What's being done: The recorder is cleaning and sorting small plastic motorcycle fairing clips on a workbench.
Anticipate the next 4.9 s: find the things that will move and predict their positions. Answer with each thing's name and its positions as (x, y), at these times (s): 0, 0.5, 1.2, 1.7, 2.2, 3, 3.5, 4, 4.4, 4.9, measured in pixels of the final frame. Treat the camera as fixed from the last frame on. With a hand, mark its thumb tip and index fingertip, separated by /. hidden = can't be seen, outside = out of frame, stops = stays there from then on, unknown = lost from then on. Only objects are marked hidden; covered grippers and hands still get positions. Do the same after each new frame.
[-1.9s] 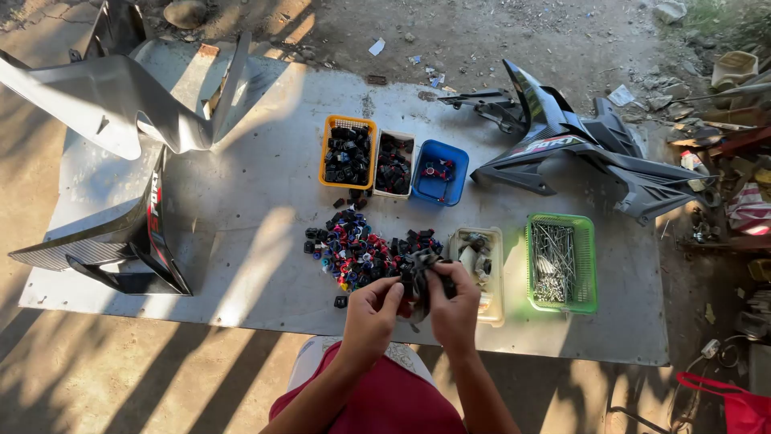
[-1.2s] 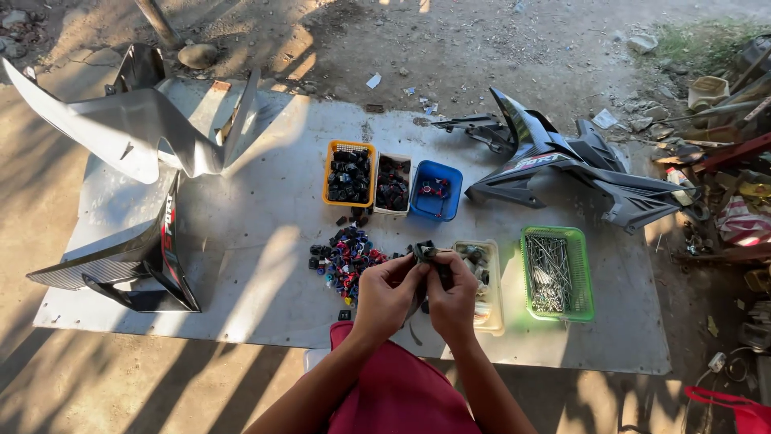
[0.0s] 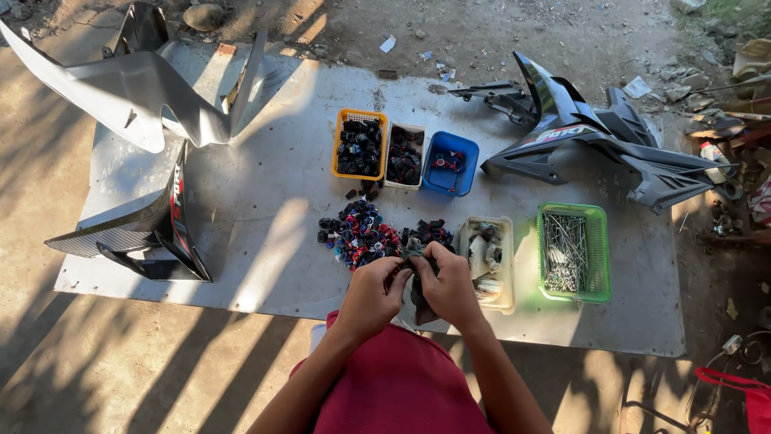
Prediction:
gray-green cleaning cloth: (420, 287) (423, 258) (422, 249) (416, 240) (411, 248) (417, 277) (421, 249) (427, 283) (405, 265) (412, 253)
black plastic clip: hidden hidden hidden (394, 227) (401, 255) (406, 252) (410, 250) (403, 259) (401, 218) (348, 146)
left hand: (406, 270)/(412, 273) (401, 224)/(399, 218) (399, 207)/(391, 209) (396, 227)/(397, 224) (405, 254)/(412, 254) (409, 270)/(417, 250) (417, 261)/(417, 234) (402, 265)/(408, 251) (409, 221)/(404, 209) (354, 148)/(347, 143)
right hand: (417, 257)/(418, 269) (419, 258)/(420, 260) (430, 242)/(422, 240) (421, 243)/(425, 231) (419, 250)/(414, 240) (418, 260)/(416, 251) (424, 251)/(422, 251) (432, 267)/(426, 268) (403, 254)/(400, 251) (434, 252)/(428, 254)

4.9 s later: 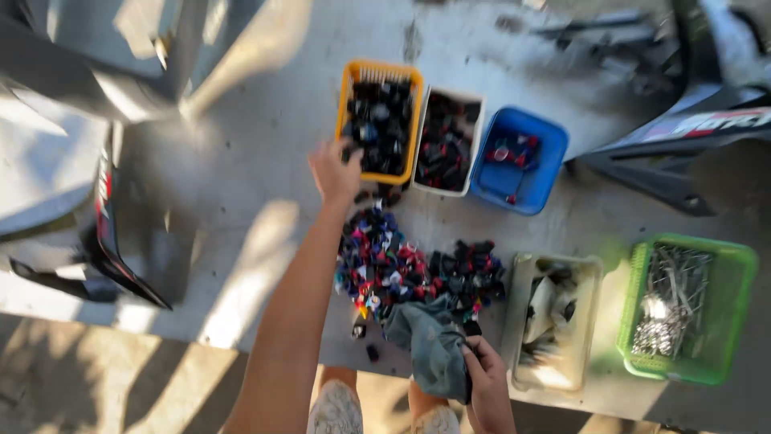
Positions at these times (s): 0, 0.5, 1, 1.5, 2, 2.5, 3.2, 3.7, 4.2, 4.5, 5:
gray-green cleaning cloth: (431, 344) (429, 340) (423, 373) outside outside outside outside outside outside outside outside
chunky black plastic clip: (319, 231) (321, 236) (400, 321) outside outside outside outside outside (411, 422) (400, 414) hidden
left hand: (359, 153)/(349, 145) (324, 243)/(317, 224) (405, 355)/(407, 318) outside outside outside outside (348, 414)/outside outside outside outside
right hand: (465, 349)/(455, 349) (458, 348)/(446, 347) (441, 389)/(439, 367) outside outside outside outside outside outside outside outside

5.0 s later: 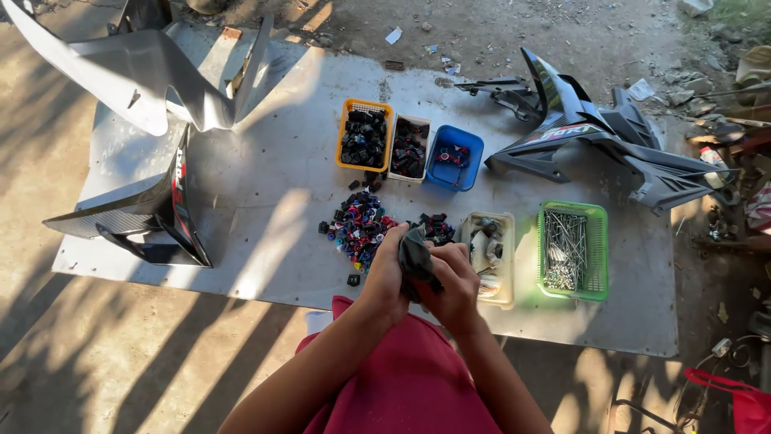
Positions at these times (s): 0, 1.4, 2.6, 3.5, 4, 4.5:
gray-green cleaning cloth: (416, 259) (408, 279) (384, 236) (372, 235) (409, 250) (419, 264)
square black plastic clip: hidden hidden hidden (353, 220) (399, 241) hidden
left hand: (397, 220)/(427, 244) (410, 246)/(423, 231) (360, 146)/(348, 122) (353, 224)/(353, 212) (396, 252)/(398, 235) (409, 260)/(415, 240)
right hand: (405, 265)/(413, 258) (405, 265)/(399, 270) (410, 229)/(405, 229) (387, 233)/(386, 228) (409, 256)/(406, 247) (420, 264)/(418, 254)

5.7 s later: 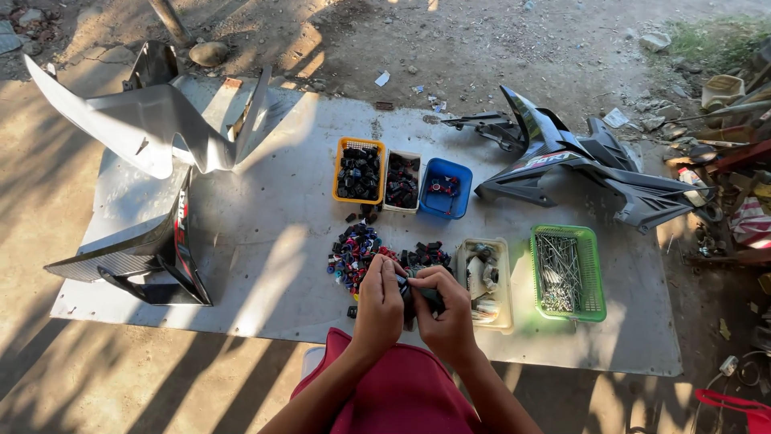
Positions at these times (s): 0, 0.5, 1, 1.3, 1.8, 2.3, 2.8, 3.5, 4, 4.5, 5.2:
gray-green cleaning cloth: (417, 298) (418, 285) (402, 290) (408, 291) (408, 310) (399, 288) (394, 266) (397, 248) (413, 259) (426, 273) (433, 281)
square black plastic clip: hidden (393, 273) hidden hidden hidden (385, 242) (352, 156) hidden hidden hidden hidden
left hand: (391, 263)/(403, 277) (376, 250)/(399, 257) (365, 255)/(402, 266) (386, 256)/(404, 238) (399, 270)/(421, 245) (393, 239)/(405, 238) (358, 154)/(346, 141) (375, 224)/(375, 224) (406, 265)/(410, 259) (416, 266)/(420, 252) (428, 269)/(431, 256)
right hand: (411, 294)/(412, 288) (437, 278)/(435, 267) (396, 301)/(394, 288) (403, 286)/(397, 282) (393, 291)/(397, 296) (393, 266)/(386, 273) (400, 251)/(399, 245) (406, 242)/(408, 235) (422, 266)/(416, 253) (430, 280)/(426, 262) (449, 272)/(440, 259)

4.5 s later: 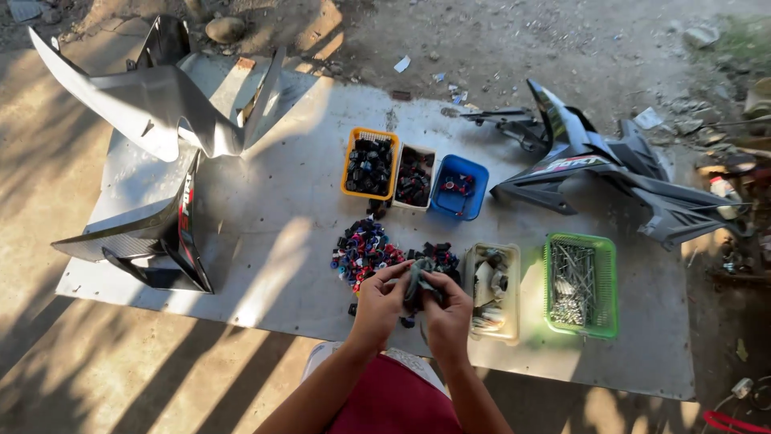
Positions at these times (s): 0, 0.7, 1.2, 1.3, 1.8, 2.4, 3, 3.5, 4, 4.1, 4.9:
gray-green cleaning cloth: (418, 286) (423, 298) (419, 308) (419, 310) (431, 298) (424, 284) (424, 261) (415, 265) (434, 272) (437, 280) (449, 324)
black clip with red tip: hidden hidden (404, 272) (397, 266) (408, 269) (421, 272) (415, 177) hidden hidden hidden hidden
small red plastic clip: hidden hidden hidden hidden hidden hidden hidden hidden hidden (424, 273) (438, 285)
left hand: (408, 278)/(415, 262) (419, 285)/(424, 269) (405, 275)/(407, 267) (393, 266)/(397, 253) (425, 304)/(427, 293) (421, 278)/(418, 268) (417, 184)/(413, 176) (399, 239)/(401, 236) (420, 274)/(415, 268) (425, 277)/(421, 269) (437, 288)/(445, 280)
right hand: (422, 293)/(419, 274) (442, 289)/(433, 275) (418, 313)/(422, 304) (428, 316)/(430, 306) (438, 301)/(423, 292) (434, 273)/(424, 267) (463, 261)/(456, 257) (438, 274)/(446, 265) (435, 276)/(437, 265) (440, 282)/(442, 273) (473, 316)/(476, 304)

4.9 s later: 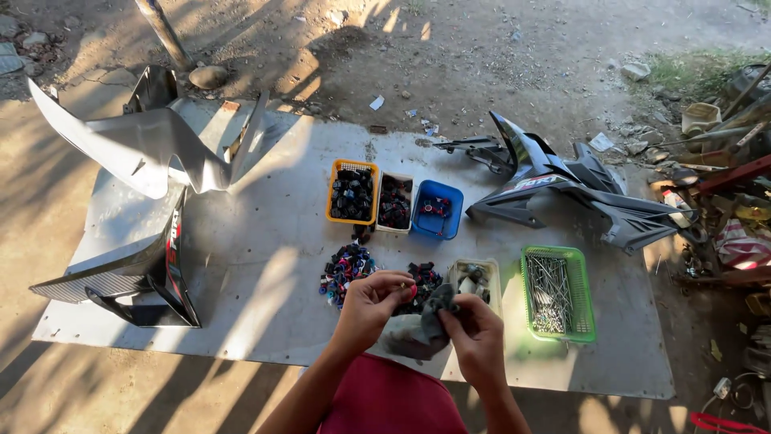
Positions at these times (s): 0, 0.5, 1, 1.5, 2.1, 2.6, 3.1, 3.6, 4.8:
gray-green cleaning cloth: (422, 325) (417, 317) (408, 331) (411, 334) (415, 313) (408, 310) (411, 290) (419, 263) (413, 292)
small red plastic clip: (411, 292) (408, 301) (404, 311) hidden hidden (447, 198) (447, 198) hidden hidden
left hand: (408, 293)/(415, 284) (414, 304)/(417, 295) (404, 298)/(414, 296) (396, 321)/(414, 314) (417, 274)/(417, 273) (427, 224)/(426, 224) (410, 259)/(411, 253) (406, 279)/(408, 271) (399, 270)/(398, 262)
right hand: (443, 316)/(445, 305) (427, 301)/(424, 297) (413, 311)/(415, 306) (412, 304)/(410, 316) (438, 302)/(425, 308) (429, 311)/(421, 309) (427, 290)/(430, 284) (422, 261)/(422, 260) (418, 289)/(415, 294)

